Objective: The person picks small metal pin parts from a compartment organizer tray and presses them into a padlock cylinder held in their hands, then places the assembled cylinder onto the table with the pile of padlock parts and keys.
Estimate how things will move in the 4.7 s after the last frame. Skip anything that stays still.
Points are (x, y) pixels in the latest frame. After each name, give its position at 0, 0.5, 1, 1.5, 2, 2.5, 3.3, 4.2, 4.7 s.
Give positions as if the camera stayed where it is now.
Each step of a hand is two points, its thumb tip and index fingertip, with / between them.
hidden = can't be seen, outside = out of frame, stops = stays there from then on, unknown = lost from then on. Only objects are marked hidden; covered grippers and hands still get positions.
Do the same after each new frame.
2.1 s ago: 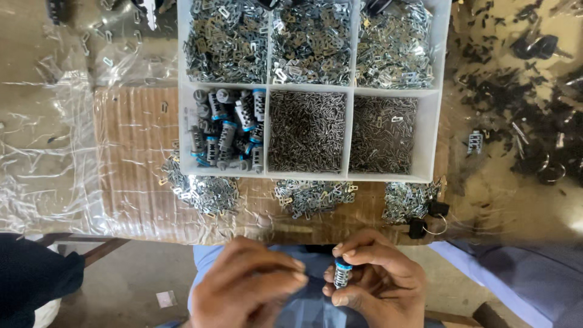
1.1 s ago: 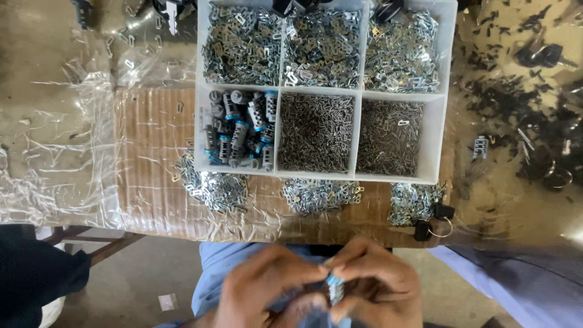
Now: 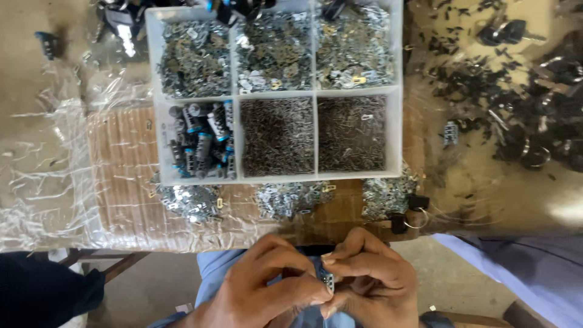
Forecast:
grey lock cylinder with blue cap: (327, 278) (343, 274) (410, 268) (349, 250) (319, 290) hidden hidden hidden hidden
black-headed keys on a ring: (410, 213) (410, 213) (410, 213) (276, 243) (278, 288) hidden hidden hidden hidden
grey lock cylinder with blue cap: hidden hidden hidden hidden hidden hidden (331, 103) (317, 133) (307, 137)
left hand: (321, 297)/(316, 287) (352, 287)/(340, 277) (375, 272)/(379, 247) (305, 254)/(297, 237) (302, 284)/(289, 278) (228, 152)/(207, 127) (272, 144)/(274, 136) (287, 138)/(287, 121) (287, 152)/(287, 141)
right hand: (327, 300)/(330, 264) (341, 298)/(350, 263) (418, 265)/(403, 266) (365, 271)/(371, 238) (307, 273)/(313, 271) (309, 236)/(316, 202) (334, 121)/(328, 88) (321, 148)/(322, 110) (319, 151)/(315, 126)

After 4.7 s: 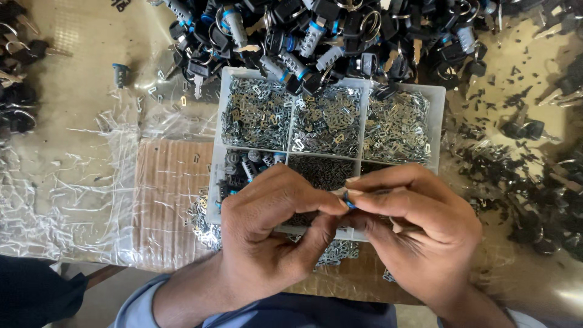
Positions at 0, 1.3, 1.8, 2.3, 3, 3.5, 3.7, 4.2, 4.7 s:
grey lock cylinder with blue cap: (347, 199) (361, 186) (355, 194) (357, 194) (362, 186) (355, 203) (348, 203) (357, 203) (354, 203)
left hand: (329, 212)/(334, 204) (331, 196)/(325, 190) (334, 199)/(330, 181) (337, 207)/(334, 194) (332, 198)/(328, 188) (337, 211)/(328, 198) (336, 215)/(330, 204) (330, 210)/(326, 193) (332, 206)/(321, 187)
right hand: (354, 212)/(358, 193) (361, 200)/(371, 167) (359, 206)/(368, 176) (360, 209)/(369, 180) (365, 200)/(377, 167) (351, 216)/(362, 189) (352, 218)/(361, 191) (356, 215)/(368, 195) (352, 214)/(366, 194)

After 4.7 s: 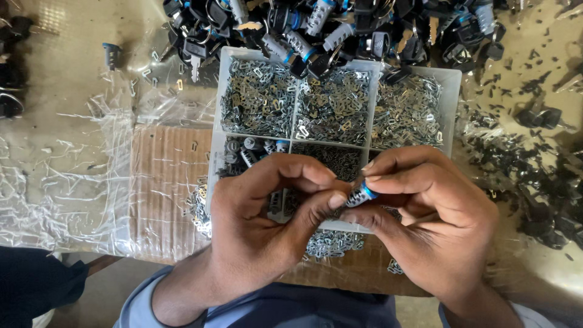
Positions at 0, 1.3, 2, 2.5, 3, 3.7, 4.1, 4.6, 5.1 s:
grey lock cylinder with blue cap: (361, 194) (417, 320) (384, 305) (493, 282) (472, 309) (355, 323) (350, 312) (340, 318) (321, 326)
black-headed keys on a ring: hidden hidden hidden (445, 279) (434, 274) stops
left hand: (339, 197)/(327, 177) (382, 236)/(397, 222) (320, 265)/(322, 259) (407, 303)/(421, 288) (314, 296)/(321, 286) (307, 314)/(326, 281) (304, 309)/(312, 288) outside/(321, 321) (262, 292)/(253, 268)
right hand: (359, 205)/(373, 185) outside/(423, 311) (377, 320)/(397, 303) (473, 296)/(519, 283) (454, 319)/(500, 298) outside/(364, 316) outside/(361, 295) outside/(348, 302) outside/(324, 305)

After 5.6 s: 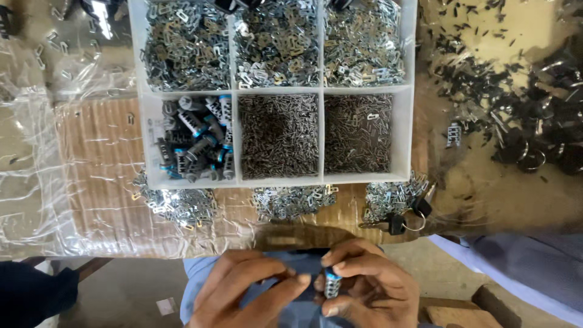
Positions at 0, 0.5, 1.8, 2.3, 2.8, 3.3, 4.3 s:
grey lock cylinder with blue cap: (332, 283) (328, 271) (348, 280) (324, 274) (312, 287) (321, 280) (375, 290)
left hand: (302, 283)/(295, 278) (323, 302)/(336, 285) (333, 290)/(328, 289) (299, 306)/(300, 293) (251, 247)/(226, 210) (245, 259)/(244, 242) (326, 263)/(346, 228)
right hand: (322, 303)/(335, 270) (334, 298)/(340, 273) (339, 302)/(353, 267) (328, 294)/(333, 267) (312, 302)/(316, 272) (320, 296)/(325, 261) (370, 305)/(384, 275)

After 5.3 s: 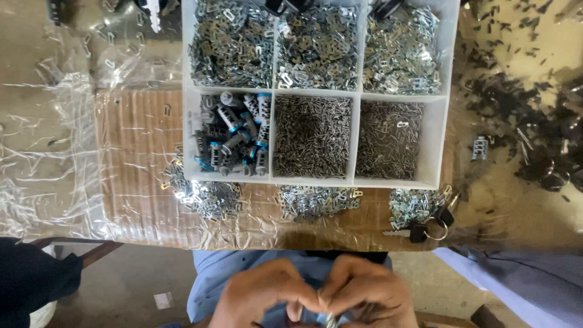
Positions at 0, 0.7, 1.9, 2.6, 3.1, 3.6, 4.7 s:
grey lock cylinder with blue cap: (328, 319) (344, 288) (347, 297) (343, 263) hidden hidden hidden
black-headed keys on a ring: (433, 227) (433, 227) (433, 227) (279, 257) hidden hidden hidden
left hand: (317, 313)/(317, 298) (293, 262)/(296, 249) (371, 313)/(357, 280) (303, 265)/(299, 260) (294, 273)/(283, 289) (300, 285)/(303, 274) (310, 142)/(303, 135)
right hand: (334, 323)/(327, 298) (339, 305)/(348, 274) (362, 305)/(362, 289) (375, 264)/(360, 253) (348, 287)/(336, 280) (355, 309)/(347, 288) (375, 128)/(376, 95)

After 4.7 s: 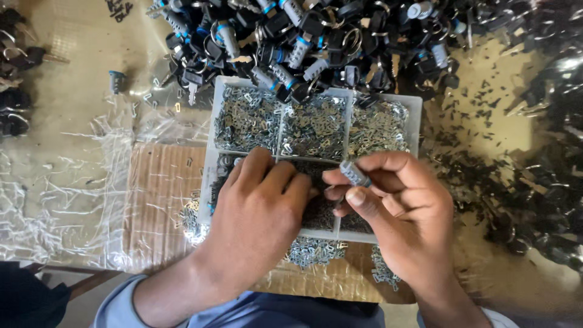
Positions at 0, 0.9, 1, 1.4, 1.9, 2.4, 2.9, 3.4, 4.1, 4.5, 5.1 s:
grey lock cylinder with blue cap: (354, 174) (353, 189) (350, 189) (341, 202) (335, 204) (334, 202) (343, 199) (340, 202) (346, 189) (342, 200) (349, 184)
left hand: (307, 198)/(301, 192) (328, 210)/(320, 195) (328, 210)/(320, 195) (320, 207)/(316, 193) (319, 215)/(310, 206) (326, 212)/(311, 199) (320, 206)/(310, 193) (314, 205)/(299, 198) (320, 199)/(314, 185) (321, 204)/(302, 193) (317, 196)/(315, 183)
right hand: (360, 191)/(361, 165) (355, 203)/(363, 175) (352, 206)/(358, 174) (345, 216)/(353, 183) (341, 218)/(344, 195) (343, 211)/(345, 191) (345, 211)/(352, 181) (345, 215)/(354, 186) (348, 208)/(363, 169) (344, 213)/(353, 188) (346, 199)/(359, 168)

